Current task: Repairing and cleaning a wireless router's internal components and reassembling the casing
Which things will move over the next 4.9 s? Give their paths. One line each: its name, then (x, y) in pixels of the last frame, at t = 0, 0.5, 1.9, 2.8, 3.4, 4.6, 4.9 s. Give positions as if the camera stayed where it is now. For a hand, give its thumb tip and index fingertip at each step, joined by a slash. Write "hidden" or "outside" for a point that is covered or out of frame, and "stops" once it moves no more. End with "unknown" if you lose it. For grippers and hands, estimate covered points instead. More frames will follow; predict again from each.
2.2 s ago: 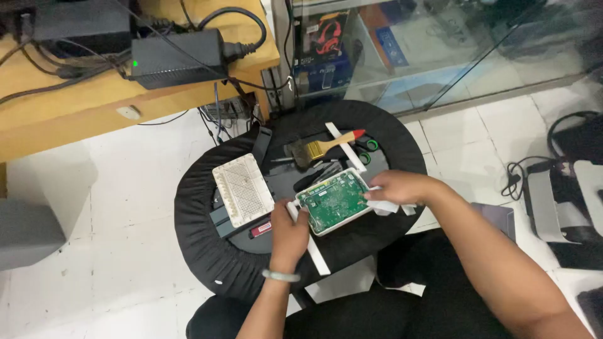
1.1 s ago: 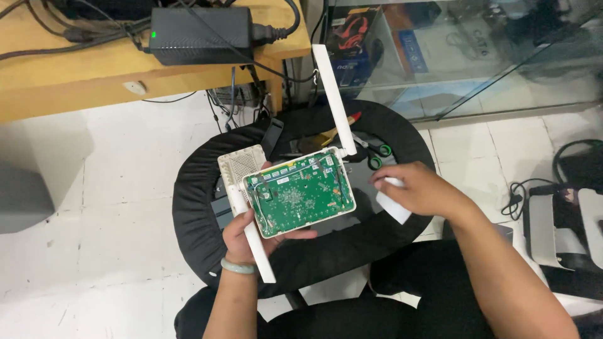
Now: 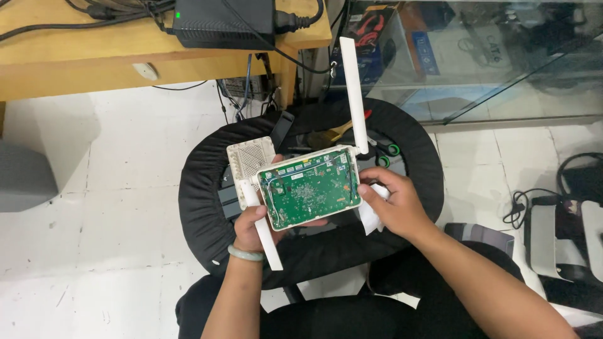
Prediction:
open white router with green circuit board: (310, 188) (312, 185) (325, 189) (329, 192) (320, 187) (295, 174) (306, 174)
white tissue: (371, 211) (367, 209) (354, 182) (345, 186) (404, 171) (372, 204) (372, 204)
clear-handled tester screwdriver: hidden hidden hidden hidden hidden (376, 169) (391, 159)
left hand: (260, 208)/(276, 154) (267, 210)/(279, 153) (288, 208)/(296, 159) (291, 210)/(300, 161) (277, 204)/(287, 155) (252, 191)/(264, 139) (264, 190)/(277, 149)
right hand: (360, 186)/(357, 177) (363, 176)/(354, 168) (355, 190)/(340, 178) (347, 193)/(335, 189) (407, 153)/(403, 172) (385, 167)/(382, 159) (426, 165)/(430, 156)

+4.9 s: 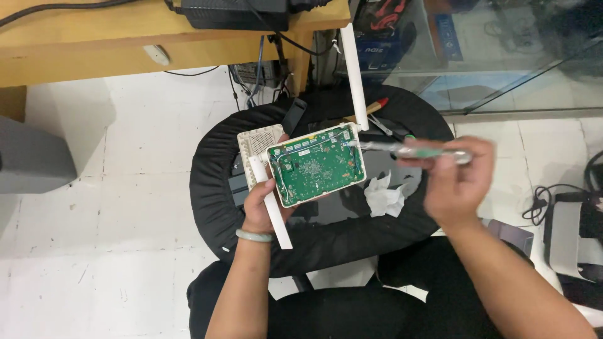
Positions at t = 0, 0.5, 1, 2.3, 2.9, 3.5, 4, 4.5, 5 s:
open white router with green circuit board: (317, 165) (324, 170) (326, 172) stops
clear-handled tester screwdriver: (407, 151) (379, 157) (374, 154) (373, 162) (371, 160) (374, 148) (367, 149) (366, 153) (367, 154)
left hand: (274, 180)/(287, 139) (280, 184)/(291, 140) (281, 181)/(294, 139) (274, 173)/(301, 140) stops
right hand: (445, 158)/(449, 148) (399, 155)/(415, 135) (395, 149)/(402, 132) (399, 137)/(395, 129) (386, 157)/(390, 136) (403, 139)/(402, 120) (396, 147)/(399, 124) (393, 147)/(395, 130) (394, 145)/(394, 131)

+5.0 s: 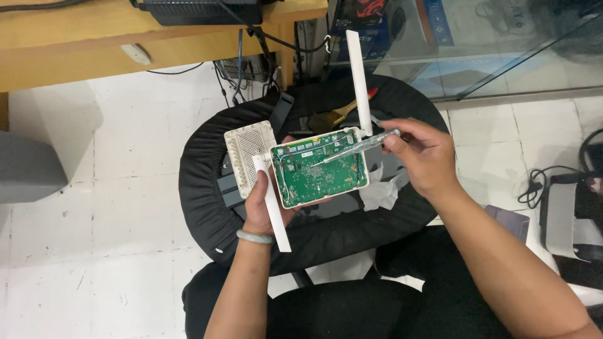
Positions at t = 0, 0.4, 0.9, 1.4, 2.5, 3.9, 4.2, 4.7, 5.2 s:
clear-handled tester screwdriver: (358, 148) (361, 146) (360, 147) (360, 155) (371, 178) (372, 147) (372, 146) (370, 143) (367, 143)
right hand: (385, 138)/(385, 123) (390, 134)/(388, 123) (386, 134)/(384, 122) (376, 161)/(383, 139) (359, 191)/(370, 171) (378, 151)/(379, 136) (382, 146)/(374, 132) (378, 142)/(372, 127) (375, 141)/(371, 130)

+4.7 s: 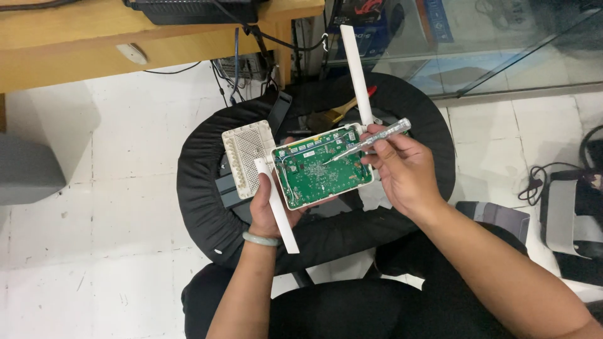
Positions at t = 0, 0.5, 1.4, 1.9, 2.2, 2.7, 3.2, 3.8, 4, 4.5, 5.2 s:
clear-handled tester screwdriver: (369, 142) (367, 142) (369, 141) (367, 140) (372, 138) (369, 141) (365, 144) (370, 139) (365, 146) (358, 150) (365, 143)
right hand: (377, 141)/(371, 126) (375, 140)/(370, 129) (374, 141)/(372, 126) (373, 139)/(370, 125) (378, 138)/(375, 124) (376, 140)/(372, 126) (371, 144)/(368, 130) (376, 139)/(374, 123) (371, 144)/(367, 128) (365, 149)/(361, 134) (371, 142)/(369, 127)

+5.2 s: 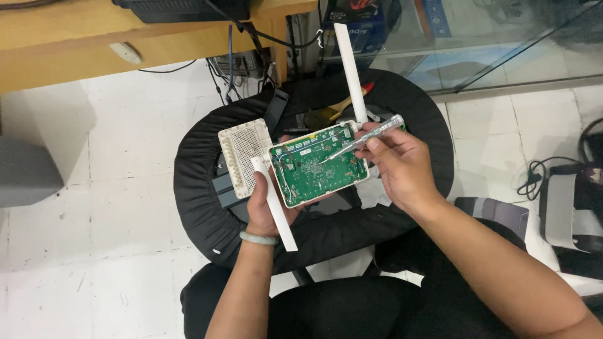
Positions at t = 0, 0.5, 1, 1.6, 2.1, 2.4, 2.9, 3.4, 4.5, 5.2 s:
open white router with green circuit board: (318, 164) (318, 164) (318, 165) (318, 164) (318, 164) (316, 163) (306, 157) (307, 158) (313, 159) (313, 160)
clear-handled tester screwdriver: (363, 140) (380, 127) (383, 125) (382, 123) (384, 121) (393, 125) (396, 125) (373, 139) (370, 142) (368, 142)
left hand: (255, 167)/(289, 134) (252, 168)/(286, 136) (252, 168)/(286, 136) (253, 168)/(287, 134) (253, 168)/(287, 135) (249, 167)/(284, 133) (234, 167)/(269, 132) (234, 168)/(270, 133) (239, 168)/(280, 134) (239, 168)/(280, 135)
right hand: (369, 139)/(367, 123) (387, 128)/(385, 113) (391, 124)/(391, 111) (390, 121)/(390, 109) (392, 122)/(393, 107) (398, 124)/(401, 108) (402, 121)/(399, 109) (376, 140)/(377, 124) (369, 145)/(371, 129) (372, 144)/(374, 129)

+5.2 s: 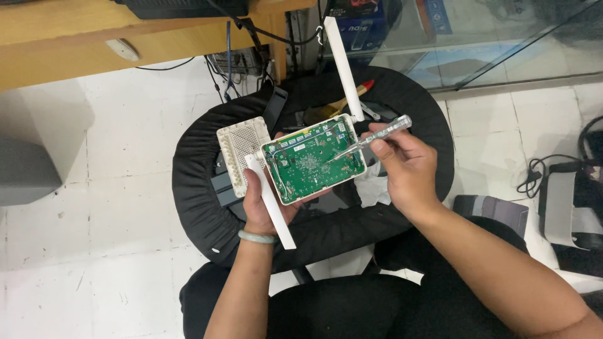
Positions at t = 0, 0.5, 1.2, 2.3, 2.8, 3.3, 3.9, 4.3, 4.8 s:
left hand: (239, 168)/(280, 134) (240, 168)/(280, 135) (241, 168)/(280, 135) (250, 167)/(287, 136) (252, 167)/(291, 134) unknown
right hand: (373, 142)/(375, 127) (367, 144)/(365, 128) (366, 146)/(376, 118) (369, 142)/(382, 117) (368, 140)/(380, 119) (365, 143)/(378, 120) (364, 144)/(376, 121) (369, 139)/(381, 118) (374, 136)/(389, 113)

